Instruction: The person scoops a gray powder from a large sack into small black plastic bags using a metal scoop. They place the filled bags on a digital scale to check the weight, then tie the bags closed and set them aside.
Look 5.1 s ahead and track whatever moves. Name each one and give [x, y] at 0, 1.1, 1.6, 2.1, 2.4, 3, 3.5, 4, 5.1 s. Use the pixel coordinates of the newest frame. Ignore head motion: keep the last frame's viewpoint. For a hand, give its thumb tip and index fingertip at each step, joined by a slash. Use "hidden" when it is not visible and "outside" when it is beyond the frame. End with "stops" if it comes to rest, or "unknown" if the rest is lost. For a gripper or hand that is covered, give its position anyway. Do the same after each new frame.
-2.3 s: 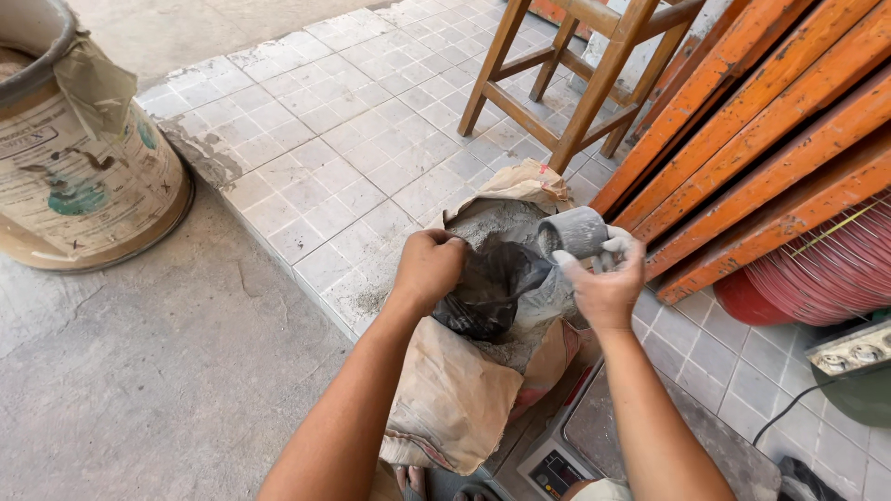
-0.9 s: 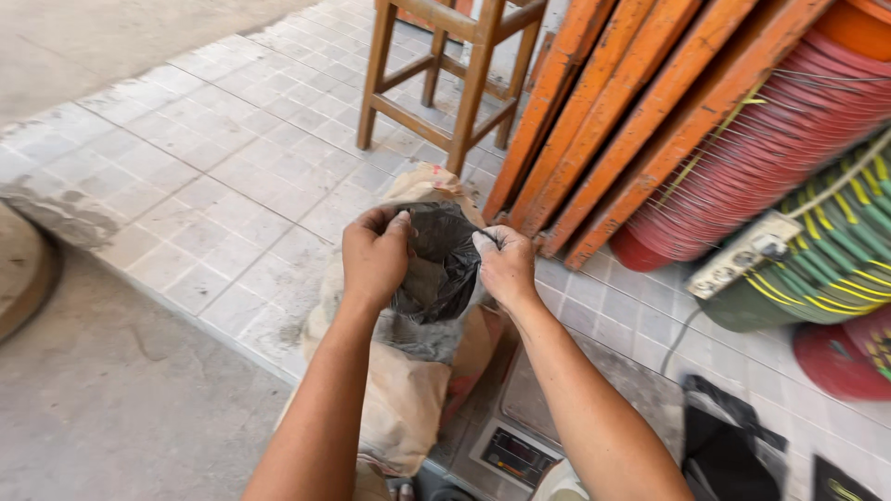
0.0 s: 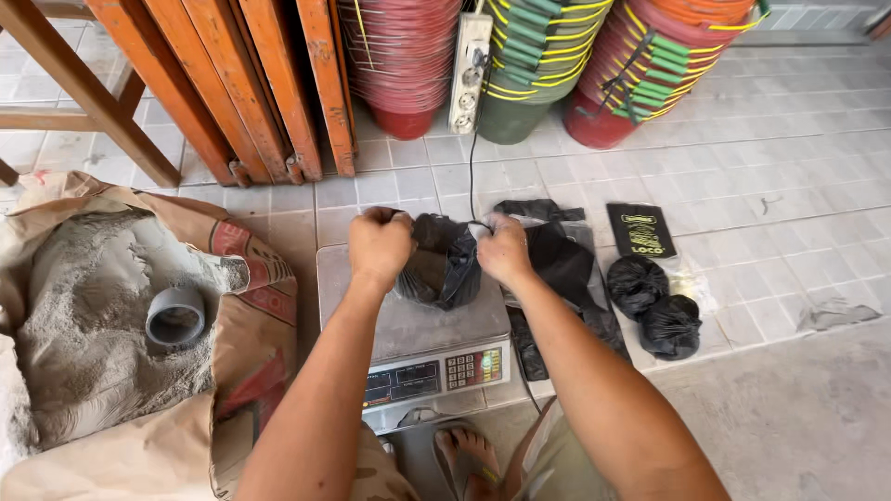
black plastic bag of powder: [439, 262] [430, 267] [430, 265] [427, 275] [426, 274] [428, 275] [420, 279] [431, 274] [431, 293]
left hand: [404, 219]/[408, 224] [420, 262]/[401, 264] [402, 243]/[398, 240] [395, 262]/[378, 264] [418, 263]/[381, 255] [418, 264]/[380, 256] [390, 251]/[386, 253] [403, 250]/[420, 254] [443, 271]/[422, 240]
right hand: [481, 230]/[475, 231] [453, 246]/[473, 233] [438, 263]/[461, 241] [451, 257]/[458, 244] [442, 257]/[460, 241] [450, 253]/[467, 237] [443, 273]/[455, 267] [452, 232]/[452, 230] [431, 243]/[428, 236]

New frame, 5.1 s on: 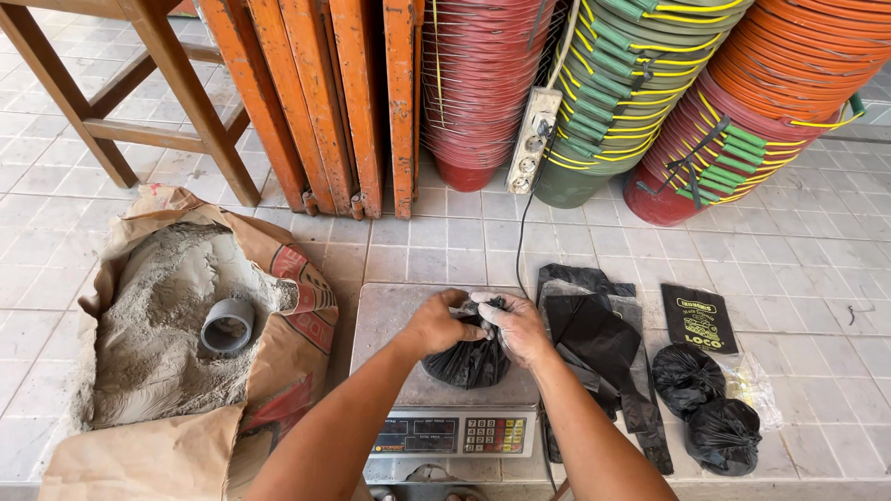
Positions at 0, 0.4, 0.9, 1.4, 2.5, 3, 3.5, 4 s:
left hand: [482, 334]/[466, 299] [472, 323]/[473, 319] [479, 302]/[476, 301] [417, 306]/[408, 314] [455, 309]/[457, 320] [464, 306]/[464, 312] [478, 332]/[482, 329] [488, 338]/[485, 334]
right hand: [474, 304]/[472, 297] [481, 330]/[475, 325] [478, 306]/[478, 306] [507, 360]/[502, 360] [499, 369]/[490, 358] [482, 343]/[479, 342] [471, 339]/[471, 339] [473, 342]/[478, 332]

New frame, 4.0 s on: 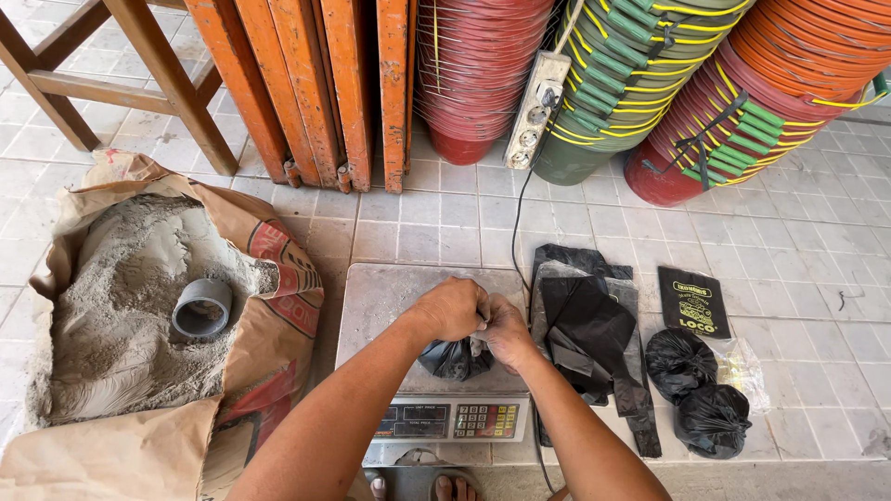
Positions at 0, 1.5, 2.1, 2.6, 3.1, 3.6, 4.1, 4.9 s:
black plastic bag of powder: [455, 352] [456, 349] [453, 345] [453, 346] [459, 340] [461, 342] [459, 344] [649, 343]
left hand: [487, 324]/[484, 319] [465, 328]/[471, 323] [467, 313]/[468, 311] [472, 318]/[469, 314] [450, 306]/[445, 314] [461, 315]/[449, 318] [432, 329]/[432, 300] [450, 312]/[453, 291]
right hand: [469, 325]/[474, 314] [473, 338]/[467, 335] [475, 333]/[477, 313] [479, 339]/[476, 332] [475, 364]/[474, 354] [469, 352]/[474, 350] [440, 340]/[470, 301] [684, 332]/[678, 331]

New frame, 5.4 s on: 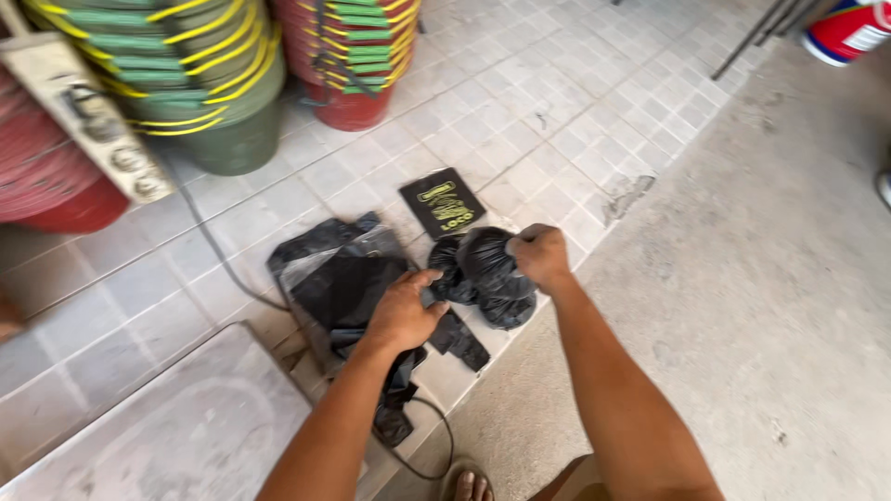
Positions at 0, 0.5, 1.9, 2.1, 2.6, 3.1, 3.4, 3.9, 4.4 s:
black plastic bag of powder: [491, 260] [502, 262] [487, 282] stops
thin black plastic bag: hidden hidden [339, 318] [339, 318] [343, 337] [361, 312] [347, 298] [374, 314] [401, 299]
left hand: [443, 303]/[439, 273] [496, 291]/[488, 261] [286, 364]/[271, 328] [262, 364]/[251, 329] [327, 353]/[316, 322] [363, 296]/[350, 286] [366, 305]/[355, 294] [372, 284]/[365, 288] [381, 270]/[374, 278]
right hand: [514, 243]/[512, 242] [521, 247]/[519, 249] [375, 323]/[381, 301] [369, 373]/[359, 339] [380, 320]/[376, 309] [360, 292]/[366, 283] [358, 286]/[363, 285] [362, 298]/[376, 285] [407, 274]/[412, 265]

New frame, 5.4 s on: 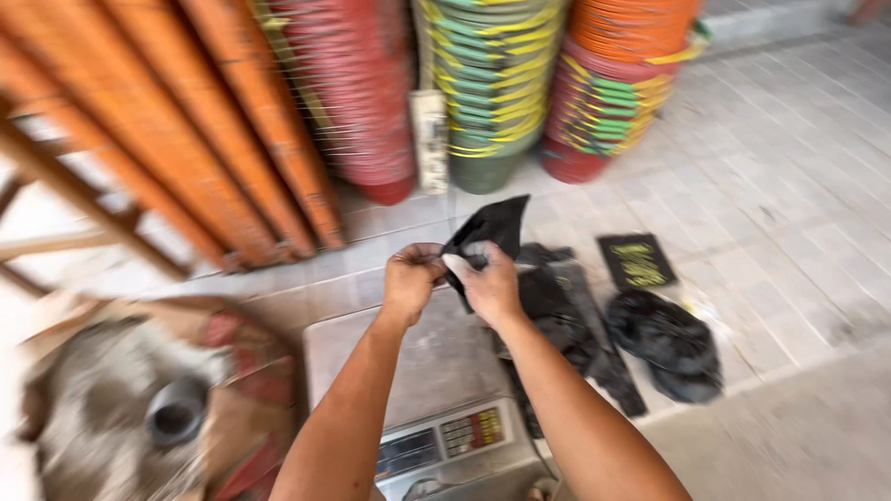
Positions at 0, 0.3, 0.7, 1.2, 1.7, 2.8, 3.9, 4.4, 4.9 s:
gray cylindrical scoop: [177, 412] [177, 412] [177, 412] [177, 412] [177, 412] [177, 412] [163, 431] [107, 464] [22, 486]
thin black plastic bag: [486, 241] [302, 339] [110, 422] outside outside outside outside outside outside
left hand: [449, 263]/[445, 251] [299, 309]/[286, 308] [52, 463]/[43, 453] [7, 487]/outside outside outside outside outside outside
right hand: [451, 260]/[463, 250] [288, 316]/[297, 308] [192, 338]/[190, 345] outside/[8, 433] outside/[33, 474] [126, 400]/[141, 377] [185, 432]/[171, 402] [109, 482]/[118, 429] [49, 499]/[7, 453]

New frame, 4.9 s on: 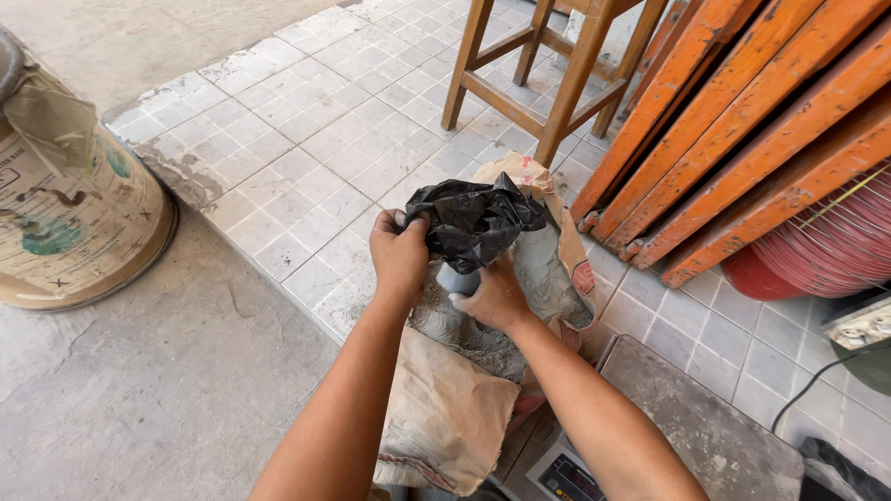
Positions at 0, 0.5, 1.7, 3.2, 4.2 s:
gray cylindrical scoop: [459, 277] [431, 301] [463, 291] [516, 299] [472, 265]
thin black plastic bag: [473, 220] [460, 232] [468, 226] [465, 258] [442, 269]
left hand: [420, 219]/[410, 223] [418, 225]/[407, 229] [431, 213]/[420, 220] [420, 260]/[415, 250] [438, 250]/[443, 248]
right hand: [456, 297]/[468, 248] [432, 323]/[427, 276] [470, 308]/[467, 276] [534, 281]/[531, 283] [458, 275]/[481, 252]

